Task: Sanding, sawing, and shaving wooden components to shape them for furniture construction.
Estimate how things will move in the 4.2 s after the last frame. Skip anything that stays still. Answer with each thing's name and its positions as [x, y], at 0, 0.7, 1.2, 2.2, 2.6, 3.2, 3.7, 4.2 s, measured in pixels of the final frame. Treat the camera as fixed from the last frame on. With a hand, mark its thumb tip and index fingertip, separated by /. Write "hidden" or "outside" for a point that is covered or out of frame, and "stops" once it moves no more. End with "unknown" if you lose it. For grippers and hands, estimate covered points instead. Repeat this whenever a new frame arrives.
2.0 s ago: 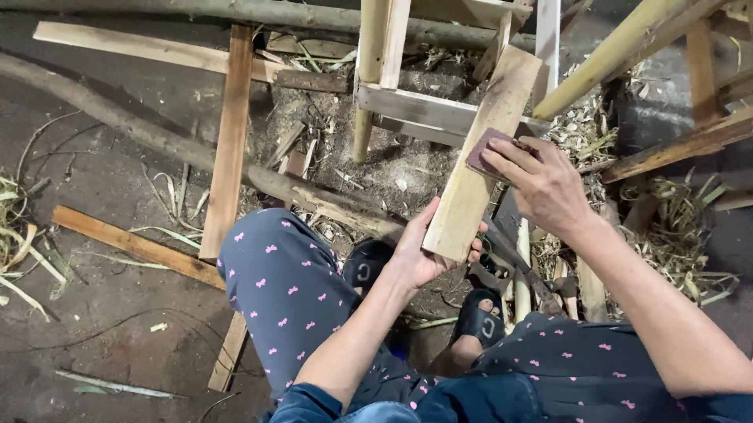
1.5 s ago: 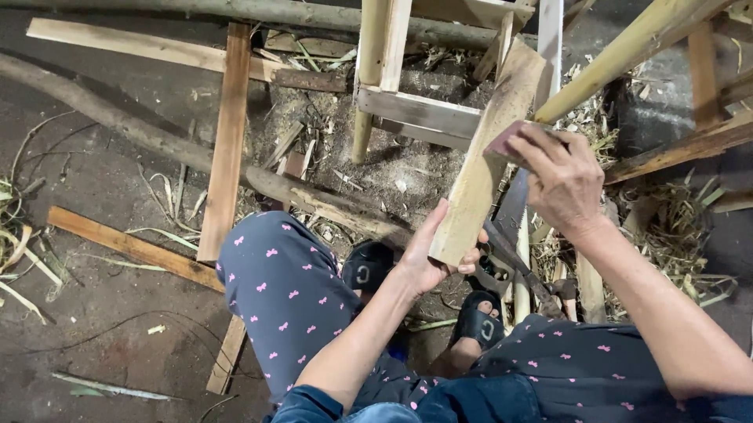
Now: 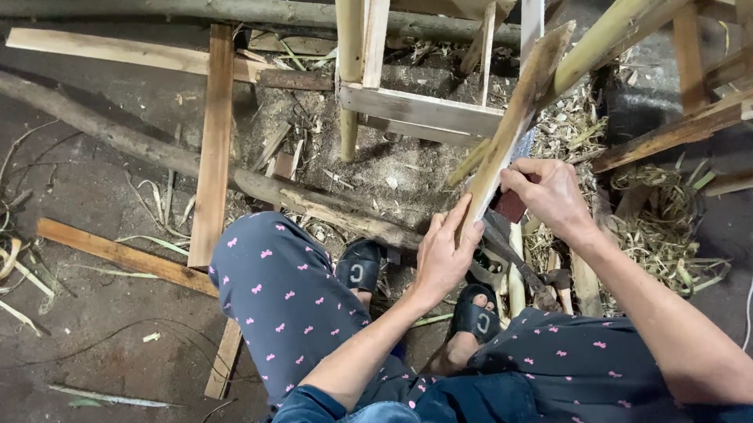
short pale wooden plank: [513, 132] [516, 130] [509, 130] [481, 142] [470, 147] stops
reddish-brown sandpaper piece: [513, 202] [515, 207] [527, 200] [500, 152] [449, 203] [480, 138] [469, 163] [483, 126]
left hand: [483, 224]/[472, 196] [482, 223]/[473, 195] [475, 219]/[465, 193] [444, 193]/[468, 209] [420, 182]/[458, 204] stops
right hand: [509, 170]/[507, 183] [512, 181]/[504, 195] [529, 187]/[516, 188] [507, 171]/[482, 157] [466, 223]/[440, 209] [487, 137]/[464, 128] [497, 172]/[463, 159] [510, 147]/[476, 122]

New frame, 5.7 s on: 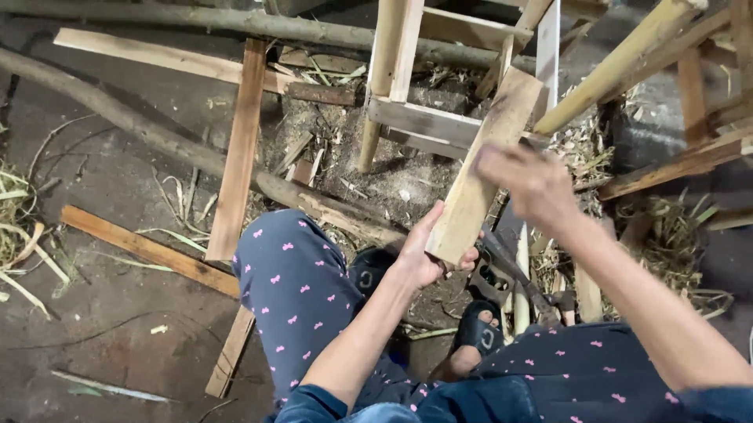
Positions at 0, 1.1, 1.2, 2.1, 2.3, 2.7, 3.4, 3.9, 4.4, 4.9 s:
reddish-brown sandpaper piece: [489, 162] [480, 173] [487, 158] [480, 161] [488, 150] [493, 135] [495, 136] [493, 143] [481, 176] [474, 178]
right hand: [507, 163]/[472, 160] [507, 185]/[476, 175] [510, 163]/[478, 160] [508, 175]/[473, 159] [512, 167]/[479, 151] [515, 155]/[486, 130] [514, 156]/[485, 134] [515, 161]/[483, 139] [506, 193]/[473, 175] [494, 193]/[466, 175]

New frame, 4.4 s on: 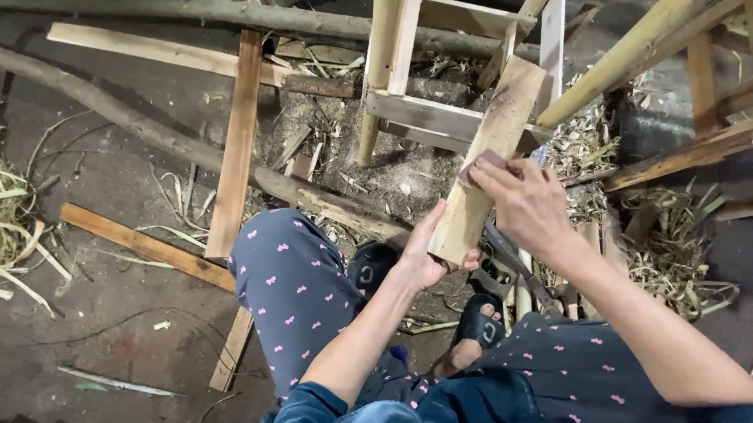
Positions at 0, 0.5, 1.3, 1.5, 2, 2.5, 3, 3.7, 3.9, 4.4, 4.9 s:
short pale wooden plank: [487, 161] [487, 157] [490, 158] [490, 155] [487, 157] [486, 159] [490, 154] [488, 129] [484, 126] [482, 122] [476, 135]
reddish-brown sandpaper piece: [482, 170] [475, 172] [483, 167] [472, 203] [478, 182] [470, 194] [461, 221] [568, 155] [569, 153] [557, 159] [562, 155]
left hand: [442, 195]/[472, 212] [440, 189]/[470, 211] [441, 193]/[473, 216] [432, 195]/[465, 213] [434, 193]/[469, 218] [434, 195]/[465, 216] [432, 198]/[459, 216] [465, 221]/[455, 192] [464, 219]/[457, 179] [461, 215]/[449, 178] [452, 208]/[463, 204]
right hand: [508, 187]/[474, 170] [496, 187]/[467, 169] [502, 187]/[480, 163] [491, 225]/[467, 205] [489, 198]/[471, 181] [481, 206]/[457, 190] [474, 233]/[453, 218] [595, 173]/[567, 143] [596, 169]/[566, 145] [583, 177]/[555, 149] [577, 168]/[553, 148]

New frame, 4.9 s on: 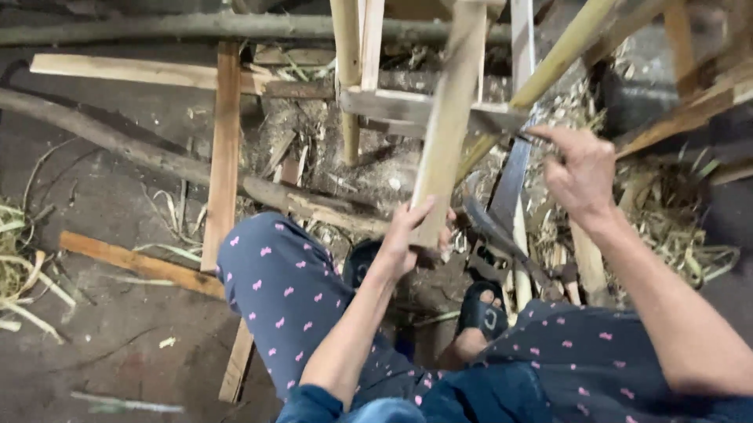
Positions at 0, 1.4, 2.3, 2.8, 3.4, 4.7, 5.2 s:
short pale wooden plank: [449, 123] [444, 141] [456, 142] [463, 147] stops
reddish-brown sandpaper piece: [537, 136] [455, 147] [470, 131] [459, 150] [462, 156] [467, 131] [454, 166]
left hand: [432, 199]/[444, 193] [406, 181]/[452, 206] [414, 185]/[455, 196] [420, 188]/[454, 194] [425, 188]/[456, 201] [415, 189]/[449, 199] [409, 185]/[446, 196]
right hand: [553, 148]/[527, 130] [486, 159]/[452, 143] [500, 146]/[468, 125] [487, 158]/[454, 146] [478, 162]/[451, 150] [487, 139]/[464, 127] [472, 175]/[447, 163]

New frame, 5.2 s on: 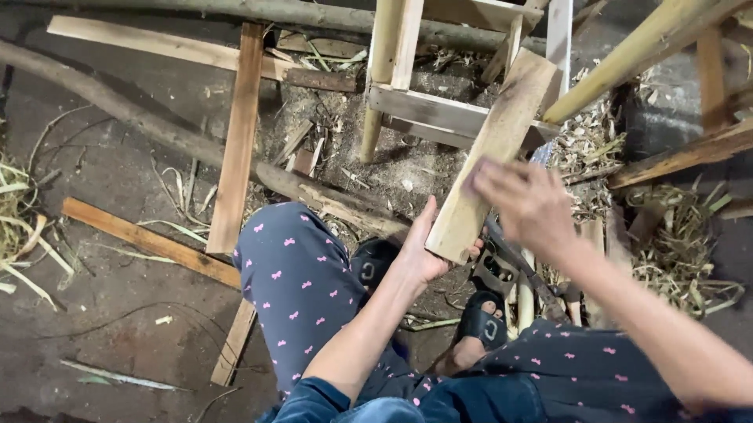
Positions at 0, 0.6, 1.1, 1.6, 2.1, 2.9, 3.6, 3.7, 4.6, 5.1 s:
short pale wooden plank: [492, 156] [490, 154] [490, 153] [495, 151] [487, 165] [490, 180] stops
reddish-brown sandpaper piece: [481, 177] [491, 156] [487, 156] [453, 236] [497, 189] [512, 134] [519, 174] [521, 171] [517, 130] [518, 121]
left hand: [431, 190]/[467, 206] [434, 195]/[469, 210] [434, 198]/[468, 210] [437, 199]/[468, 213] [469, 207]/[478, 205] [475, 236]/[476, 229] [477, 242]/[481, 234] [479, 241]/[483, 235] stops
right hand: [499, 188]/[474, 174] [510, 165]/[488, 154] [512, 171]/[485, 153] [468, 251]/[447, 239] [528, 202]/[505, 181] [532, 157]/[518, 124] [532, 207]/[520, 167] [533, 215]/[523, 165] [536, 165]/[529, 129] [535, 160]/[527, 116]

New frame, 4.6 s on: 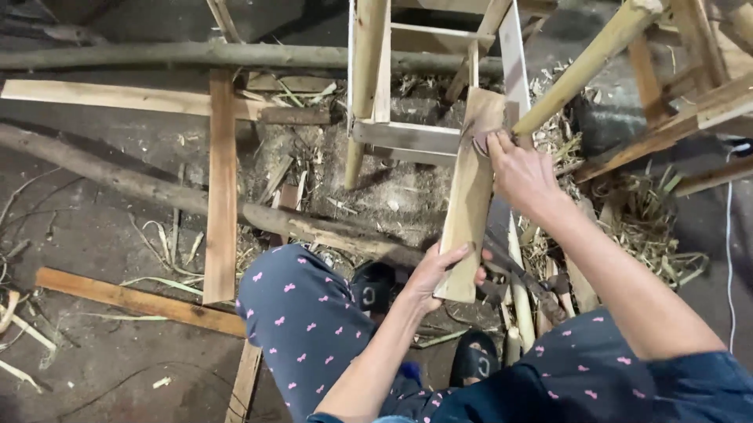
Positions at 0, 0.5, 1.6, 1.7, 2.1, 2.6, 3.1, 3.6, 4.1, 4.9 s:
reddish-brown sandpaper piece: [487, 141] [487, 132] [480, 118] [484, 103] [483, 99] [481, 114] [476, 117] [477, 108] [478, 133] [490, 102]
right hand: [509, 171]/[498, 138] [507, 166]/[494, 127] [490, 157]/[488, 114] [487, 136]/[491, 101] [485, 130]/[488, 100] [496, 144]/[487, 117] [486, 145]/[478, 110] [480, 129]/[469, 99] [487, 174]/[481, 130] [495, 127]/[490, 109]

